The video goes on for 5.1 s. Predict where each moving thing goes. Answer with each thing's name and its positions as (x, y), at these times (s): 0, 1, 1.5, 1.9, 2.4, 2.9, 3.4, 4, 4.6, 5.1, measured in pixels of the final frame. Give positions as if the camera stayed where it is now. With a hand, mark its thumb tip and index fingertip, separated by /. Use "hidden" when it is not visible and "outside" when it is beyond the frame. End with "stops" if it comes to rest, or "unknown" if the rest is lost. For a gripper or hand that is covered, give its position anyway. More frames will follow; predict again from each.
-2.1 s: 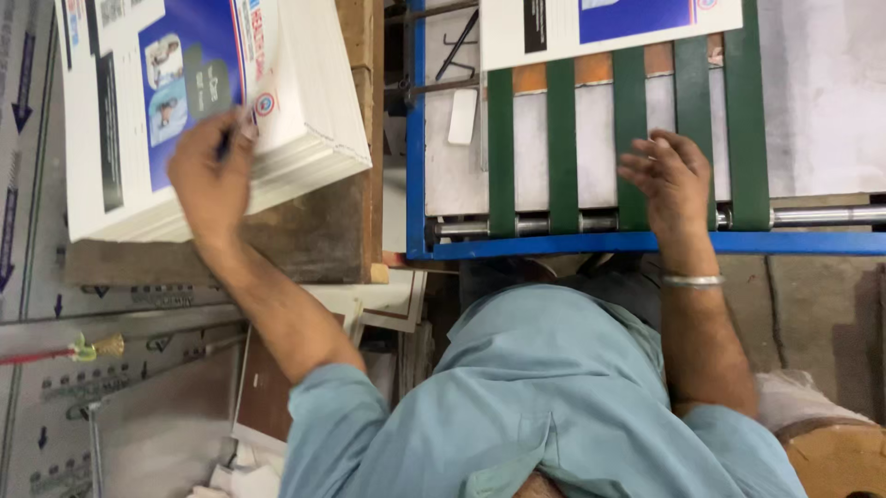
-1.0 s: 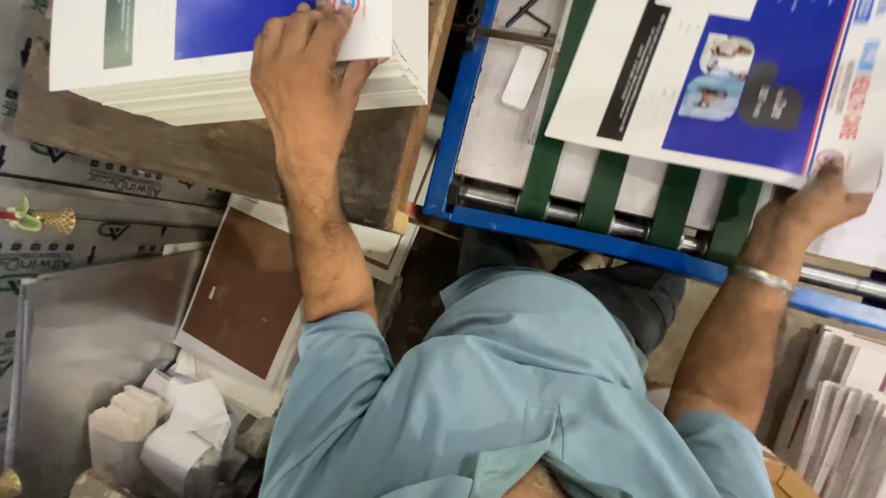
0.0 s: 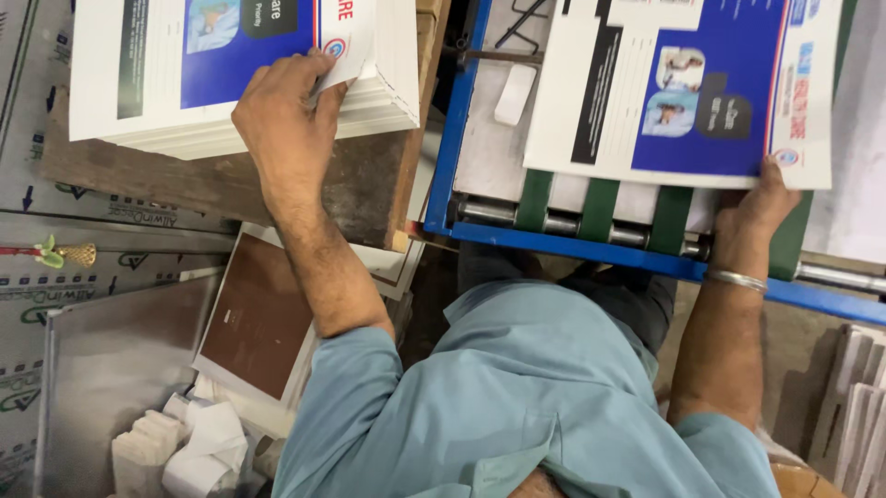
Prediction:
printed health care sheet: (688, 80) (708, 2) (708, 2) (708, 2) hidden hidden hidden hidden hidden hidden
printed health care sheet: (221, 55) (222, 32) (149, 34) (393, 41) (536, 47) (709, 77) (673, 56) (667, 1) stops
printed health care sheet: hidden hidden (290, 30) (290, 30) (290, 30) (217, 58) (189, 72) (187, 114) (182, 105) (201, 75)
left hand: (343, 82)/(325, 56) (342, 97)/(324, 65) (217, 42)/(214, 11) (537, 160)/(518, 90) (479, 195)/(469, 137) (341, 81)/(326, 48) (342, 79)/(305, 52) (328, 80)/(304, 65) (339, 102)/(308, 71) (342, 70)/(339, 25)
right hand: (769, 152)/(784, 129) (713, 200)/(704, 193) (658, 122)/(645, 116) (590, 69)/(560, 59) (675, 66)/(677, 44) (802, 201)/(819, 190) (770, 148)/(778, 134) (719, 199)/(706, 192) (683, 201)/(672, 194) (610, 143)/(591, 130)

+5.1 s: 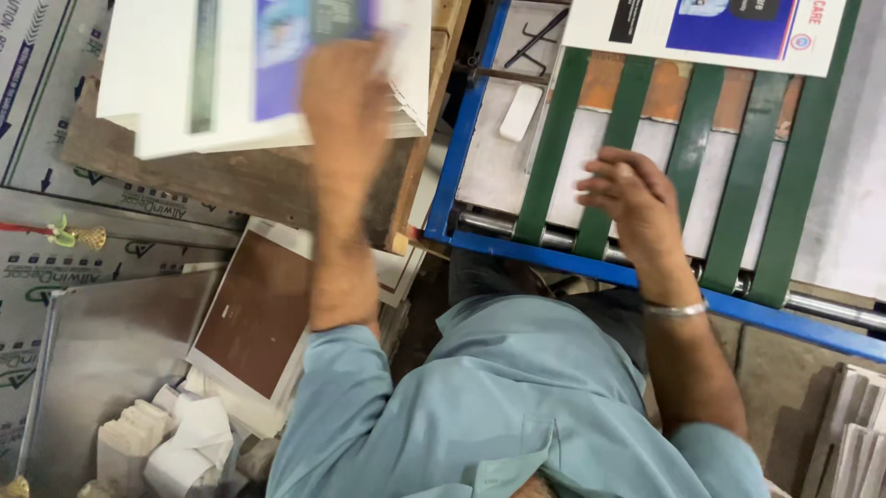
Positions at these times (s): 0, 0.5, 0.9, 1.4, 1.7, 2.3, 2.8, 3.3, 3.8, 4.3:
printed health care sheet: (256, 69) (554, 89) (697, 87) (670, 106) (703, 86) (882, 50) (882, 50) (882, 50) hidden hidden
printed health care sheet: (122, 58) (122, 58) (255, 56) (243, 59) (258, 37) outside outside (534, 58) (740, 94) (671, 127)
printed health care sheet: hidden hidden hidden hidden hidden hidden outside outside (272, 9) (244, 68)
left hand: (380, 78)/(383, 38) (469, 155)/(450, 103) (388, 93)/(369, 51) (377, 90)/(354, 52) (390, 87)/(365, 51) (386, 86)/(351, 48) (293, 38)/(295, 4) (526, 204)/(522, 143) (371, 89)/(356, 51) (374, 90)/(340, 59)
right hand: (623, 168)/(604, 155) (701, 139)/(714, 110) (817, 181)/(843, 167) (772, 233)/(797, 217) (786, 191)/(800, 180) (751, 203)/(743, 201) (679, 157)/(668, 144) (631, 145)/(641, 118) (815, 177)/(842, 172) (762, 256)/(784, 243)

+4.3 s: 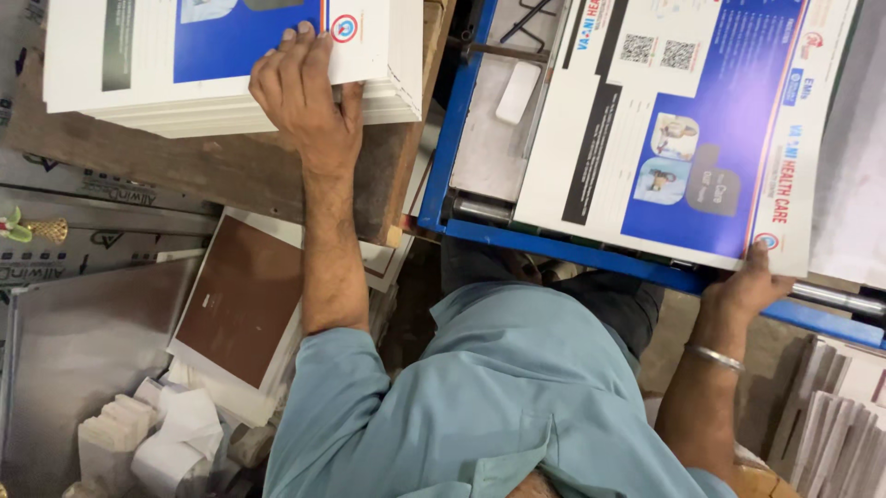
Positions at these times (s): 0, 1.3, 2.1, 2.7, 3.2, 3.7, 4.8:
printed health care sheet: (685, 118) (707, 63) (707, 63) hidden hidden hidden hidden
printed health care sheet: (215, 48) (222, 24) (387, 106) (656, 73) (679, 88) (681, 109) (741, 13)
printed health care sheet: hidden hidden (114, 67) (198, 82) (197, 59) (224, 23) (214, 29)
left hand: (363, 72)/(323, 36) (362, 73)/(334, 31) (550, 199)/(553, 141) (349, 63)/(331, 21) (347, 53)/(329, 26) (378, 68)/(336, 33) (362, 86)/(325, 40)
right hand: (758, 241)/(780, 227) (764, 194)/(748, 189) (573, 135)/(569, 106) (789, 150)/(812, 128) (787, 193)/(802, 188) (755, 245)/(773, 228) (698, 237)/(687, 229)

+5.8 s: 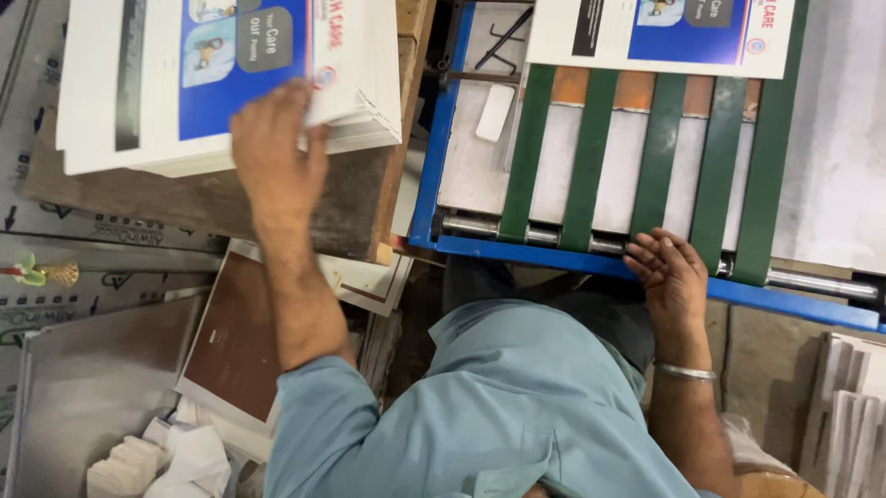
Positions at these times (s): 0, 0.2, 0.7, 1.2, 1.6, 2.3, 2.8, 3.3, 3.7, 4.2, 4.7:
printed health care sheet: (208, 76) (167, 97) (426, 108) (642, 95) (639, 112) (716, 62) (716, 62) (716, 62) (716, 62) hidden hidden
printed health care sheet: hidden (318, 58) (318, 58) (206, 92) (198, 83) (206, 43) (206, 45) (210, 27) (164, 38) (581, 95) (655, 122)
printed health care sheet: hidden hidden hidden hidden hidden hidden hidden hidden (309, 19) (309, 19) (210, 68)
left hand: (309, 116)/(298, 83) (293, 97)/(289, 65) (492, 209)/(477, 162) (333, 116)/(304, 78) (328, 105)/(299, 75) (332, 103)/(301, 72) (328, 104)/(298, 74) (335, 109)/(305, 81) (277, 86)/(266, 45) (424, 159)/(393, 101) (345, 116)/(316, 78)
right hand: (665, 237)/(655, 228) (626, 198)/(612, 187) (623, 135)/(636, 99) (771, 190)/(786, 179) (732, 222)/(753, 209) (709, 188)/(701, 183) (688, 236)/(688, 228) (673, 224)/(668, 216) (573, 163)/(558, 147) (705, 148)/(720, 125) (752, 243)/(768, 230)

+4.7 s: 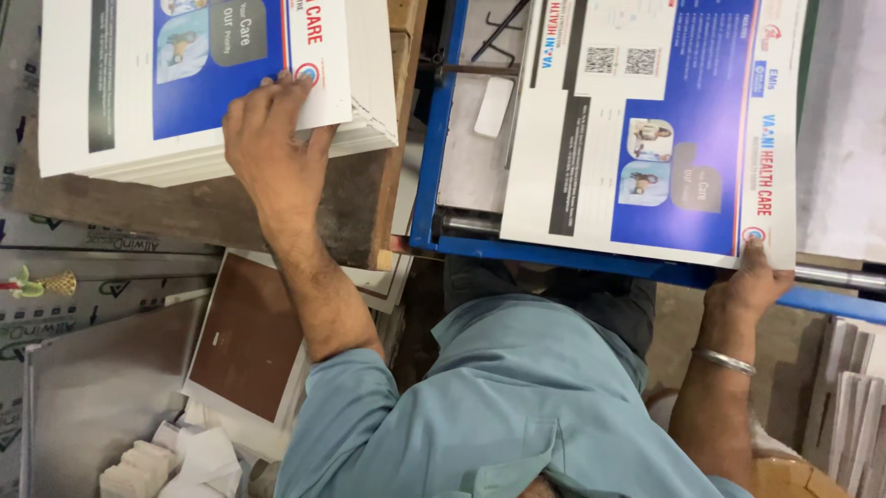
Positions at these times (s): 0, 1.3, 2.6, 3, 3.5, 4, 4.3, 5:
printed health care sheet: (653, 118) (666, 15) (666, 15) hidden hidden hidden hidden hidden
printed health care sheet: (194, 76) (177, 43) (340, 59) (552, 83) (663, 105) (654, 86) (656, 61) (656, 5)
printed health care sheet: hidden hidden (98, 30) (98, 30) (200, 24) (190, 61) (188, 55) (172, 48)
left hand: (336, 118)/(305, 81) (330, 100)/(299, 68) (435, 157)/(427, 107) (452, 179)/(435, 122) (327, 112)/(311, 69) (342, 102)/(303, 68) (328, 108)/(291, 72) (317, 101)/(283, 70)
right hand: (753, 233)/(770, 220) (709, 187)/(706, 185) (557, 179)/(542, 151) (676, 129)/(689, 106) (740, 214)/(764, 205) (737, 172)/(760, 164) (733, 136)/(742, 123) (689, 176)/(679, 171)

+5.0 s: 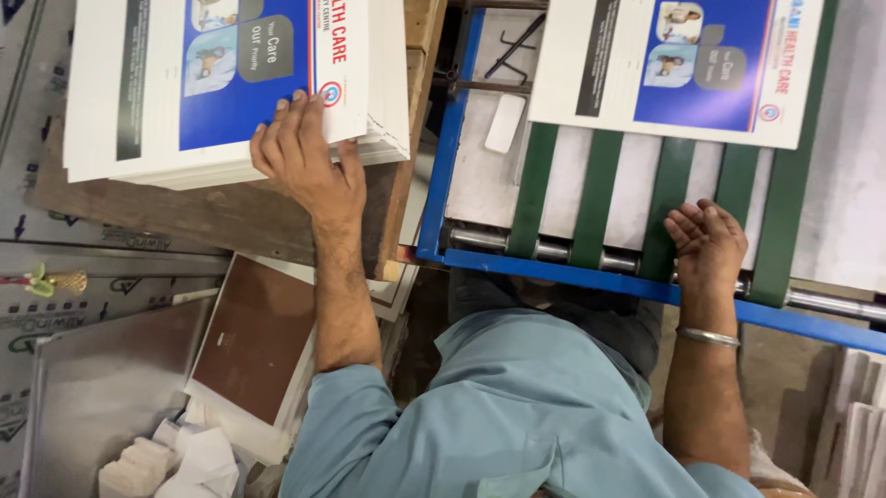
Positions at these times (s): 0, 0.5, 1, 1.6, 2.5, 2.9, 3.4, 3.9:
printed health care sheet: (215, 80) (223, 73) (231, 44) (400, 86) (692, 130) (687, 97) (704, 61) (704, 61)
printed health care sheet: hidden hidden hidden (177, 39) (235, 100) (234, 97) (246, 37) (184, 43)
left hand: (347, 128)/(316, 97) (346, 128)/(318, 96) (348, 127)/(322, 96) (502, 200)/(502, 165) (362, 134)/(332, 101) (354, 123)/(329, 100) (353, 116)/(328, 90) (247, 74)/(238, 62)
right hand: (716, 205)/(705, 199) (711, 204)/(701, 197) (733, 226)/outside (563, 206)/(540, 170) (802, 224)/(830, 204) (801, 135)/(823, 118) (760, 178)/(762, 172) (692, 167)/(681, 155)

